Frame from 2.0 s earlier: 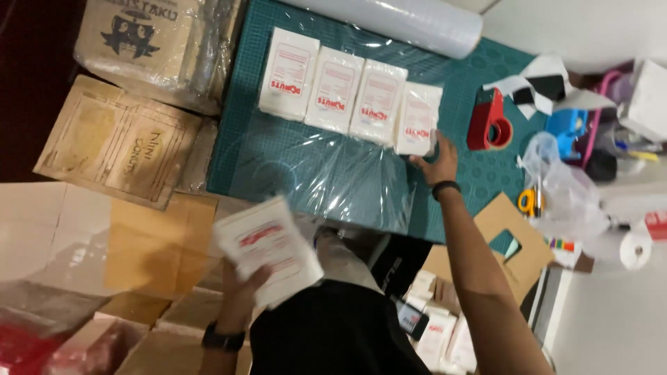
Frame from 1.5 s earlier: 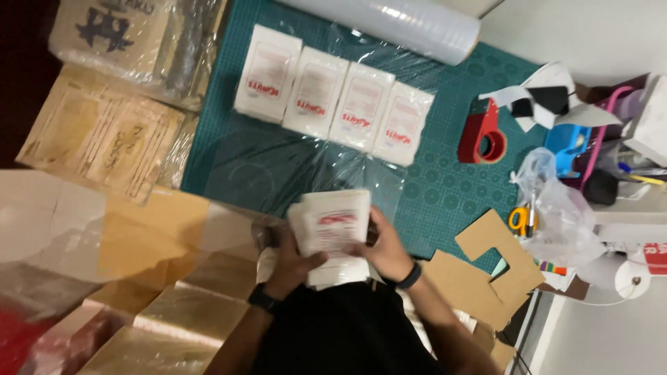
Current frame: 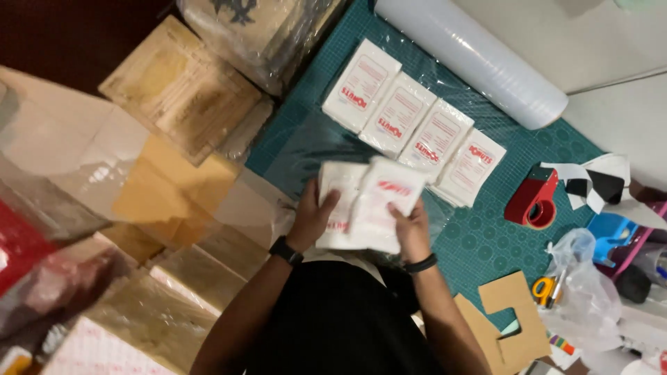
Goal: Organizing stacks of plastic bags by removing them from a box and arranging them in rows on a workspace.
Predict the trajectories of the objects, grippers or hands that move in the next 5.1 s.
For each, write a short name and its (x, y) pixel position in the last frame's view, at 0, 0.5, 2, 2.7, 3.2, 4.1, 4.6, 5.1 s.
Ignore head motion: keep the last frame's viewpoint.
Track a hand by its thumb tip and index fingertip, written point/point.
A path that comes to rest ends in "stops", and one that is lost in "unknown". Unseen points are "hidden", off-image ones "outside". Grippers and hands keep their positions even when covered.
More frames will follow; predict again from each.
white donut bag pack with small scribble: (336, 204) (367, 85) stops
white donut bag pack with black mark: (385, 204) (419, 116) (406, 115) stops
white donut bag pack: hidden hidden hidden outside (397, 332) (482, 167) (518, 177) (507, 170)
white donut bag pack: hidden hidden hidden hidden hidden (332, 195) (357, 200) (436, 171)
left hand: (336, 194)/(328, 177) (371, 60)/(362, 62) (364, 227)/(380, 209) (380, 268)/(400, 255) (368, 318)/(387, 262) (336, 201)/(328, 182) (361, 202)/(353, 189) (440, 173)/(431, 147)
right hand: (387, 201)/(398, 190) (417, 117)/(429, 116) (408, 354)/(413, 342) outside (396, 346)/(402, 333) (468, 159)/(474, 160) (519, 170)/(524, 168) (500, 172)/(526, 165)

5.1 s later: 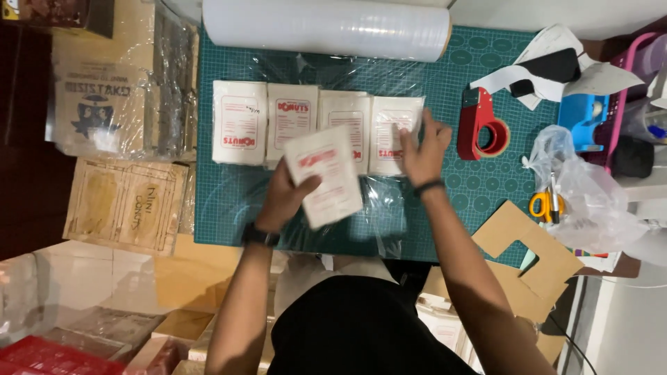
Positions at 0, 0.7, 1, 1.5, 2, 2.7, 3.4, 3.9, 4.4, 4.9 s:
white donut bag pack: (324, 177) (341, 128) (333, 140) stops
left hand: (323, 180)/(308, 156) (344, 171)/(357, 131) (324, 218)/(319, 190) (240, 363)/(223, 354) (257, 358)/(237, 348) (251, 354)/(232, 345) (246, 346)/(230, 330) (249, 352)/(243, 336) (254, 362)/(239, 354) (252, 360)/(238, 350)
right hand: (404, 133)/(426, 112) (404, 121)/(425, 103) (415, 128)/(438, 115) (422, 140)/(427, 147) (377, 179)/(410, 176) (399, 163)/(414, 163) (411, 157)/(432, 153) (336, 155)/(330, 171) (348, 147)/(344, 153) (341, 157)/(333, 160)

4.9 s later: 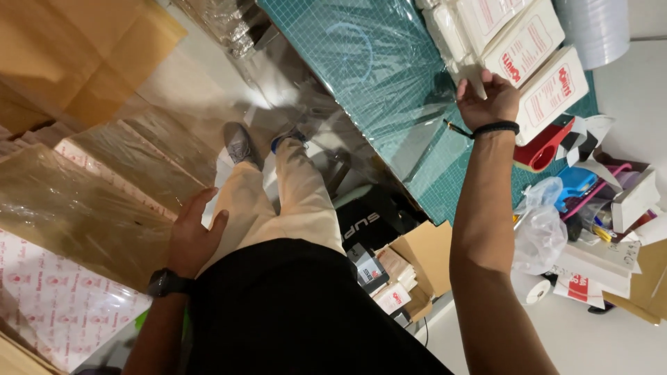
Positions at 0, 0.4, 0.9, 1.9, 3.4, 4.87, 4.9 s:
white donut bag pack marked bebe: hidden hidden hidden (389, 295) (524, 52) stops
white donut bag pack: hidden hidden hidden (389, 291) (513, 101) (506, 100) (506, 100)
left hand: (225, 210)/(214, 189) (228, 210)/(221, 188) (263, 176)/(265, 153) (326, 204)/(326, 179) outside (300, 171)/(305, 158) (304, 173)/(310, 160)
right hand: (493, 79)/(486, 75) (476, 92)/(468, 102) (392, 284)/(402, 288) (406, 293)/(416, 307) (598, 86)/(621, 79) (367, 285)/(375, 273) (367, 292)/(376, 282)

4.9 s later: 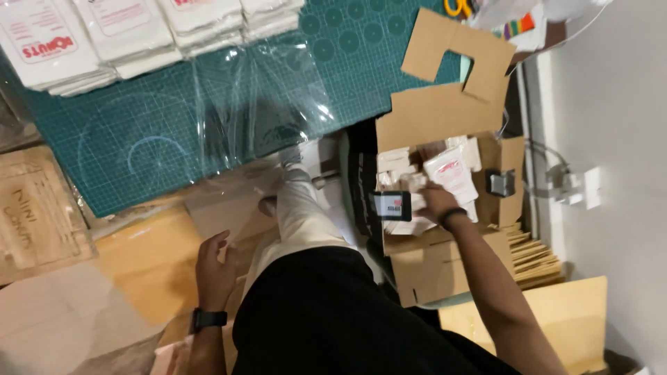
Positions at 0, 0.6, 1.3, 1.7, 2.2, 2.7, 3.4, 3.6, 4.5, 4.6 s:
white donut bag pack: hidden (313, 174) (7, 14) (25, 21) stops
small white donut bag pack: hidden (316, 174) (338, 45) (330, 72) (287, 79) (284, 77) stops
bunch of white donut bag packs: hidden hidden hidden hidden hidden hidden (401, 173) (415, 180) (393, 192) (435, 185)
left hand: (231, 246)/(229, 232) (291, 202)/(289, 171) outside (4, 27)/outside (16, 120)/outside (217, 204)/(220, 196) (271, 193)/(275, 173) (280, 195)/(281, 181) (295, 190)/(294, 175) (307, 188)/(307, 171)
right hand: (417, 213)/(418, 196) (337, 170)/(309, 133) (371, 23)/(371, 22) (347, 83)/(351, 67) (295, 81)/(310, 80) (297, 85)/(307, 79) (432, 153)/(435, 148) (415, 163)/(450, 154) (396, 195)/(408, 197) (426, 197)/(435, 201)

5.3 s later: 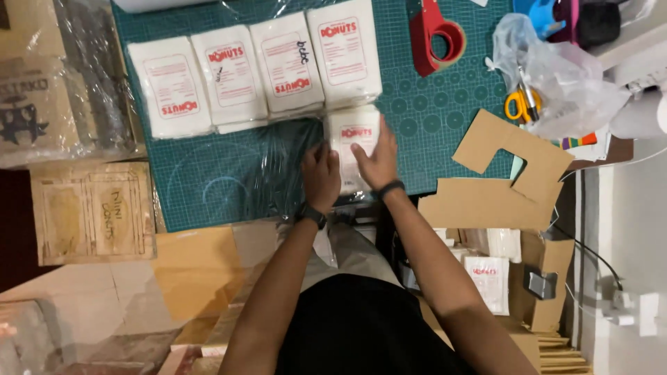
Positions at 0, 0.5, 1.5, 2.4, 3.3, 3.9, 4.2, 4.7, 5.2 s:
small white donut bag pack: hidden hidden hidden (296, 234) (287, 163) (300, 164) (302, 157) (293, 156) (293, 156)
small white donut bag pack: hidden hidden (501, 241) (358, 221) (398, 197) (406, 204) (415, 206) (316, 221) (390, 148)
small white donut bag pack: hidden hidden hidden hidden (368, 197) (372, 202) (379, 203) (320, 252) (274, 259)
left hand: (334, 147)/(323, 140) (329, 146)/(328, 152) (325, 187)/(316, 173) (314, 226)/(296, 209) (291, 180)/(278, 181) (293, 163)/(285, 158) (292, 158)/(279, 149) (312, 251)/(309, 230) (265, 253)/(255, 240)
right hand: (351, 142)/(382, 110) (456, 186)/(476, 179) (486, 245)/(514, 242) (368, 221)/(380, 191) (417, 199)/(428, 182) (421, 203)/(434, 179) (427, 206)/(440, 187) (344, 175)/(349, 170) (400, 156)/(409, 125)

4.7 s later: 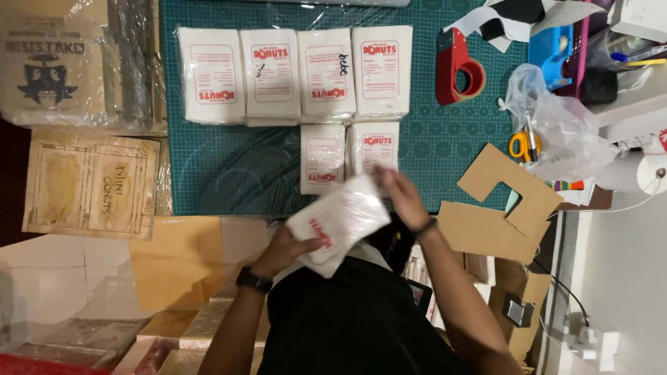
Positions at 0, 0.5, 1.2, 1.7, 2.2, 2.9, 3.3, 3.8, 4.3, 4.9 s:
small white donut bag pack: (339, 219) (415, 162) (373, 160) (379, 132) hidden hidden hidden hidden hidden hidden
small white donut bag pack: hidden (280, 213) (291, 217) (372, 181) (376, 155) (380, 151) (382, 152) (370, 148) (375, 154) (369, 153)
small white donut bag pack: (331, 250) (288, 251) (301, 252) (337, 198) (319, 168) (320, 154) stops
left hand: (328, 247)/(325, 227) (285, 242)/(272, 229) (296, 244)/(287, 230) (347, 222)/(332, 199) (321, 177)/(312, 175) (370, 166)/(350, 143) (375, 171)/(350, 150) (374, 161)/(359, 135) (378, 165)/(360, 134) (367, 166)/(338, 135)
right hand: (371, 179)/(374, 176) (420, 171)/(432, 144) (375, 159)/(400, 142) (390, 181)/(399, 164) (387, 153)/(403, 137) (388, 149)/(400, 132) (392, 146)/(397, 131) (381, 161)/(387, 147) (394, 176)/(402, 158) (377, 178)/(396, 158)

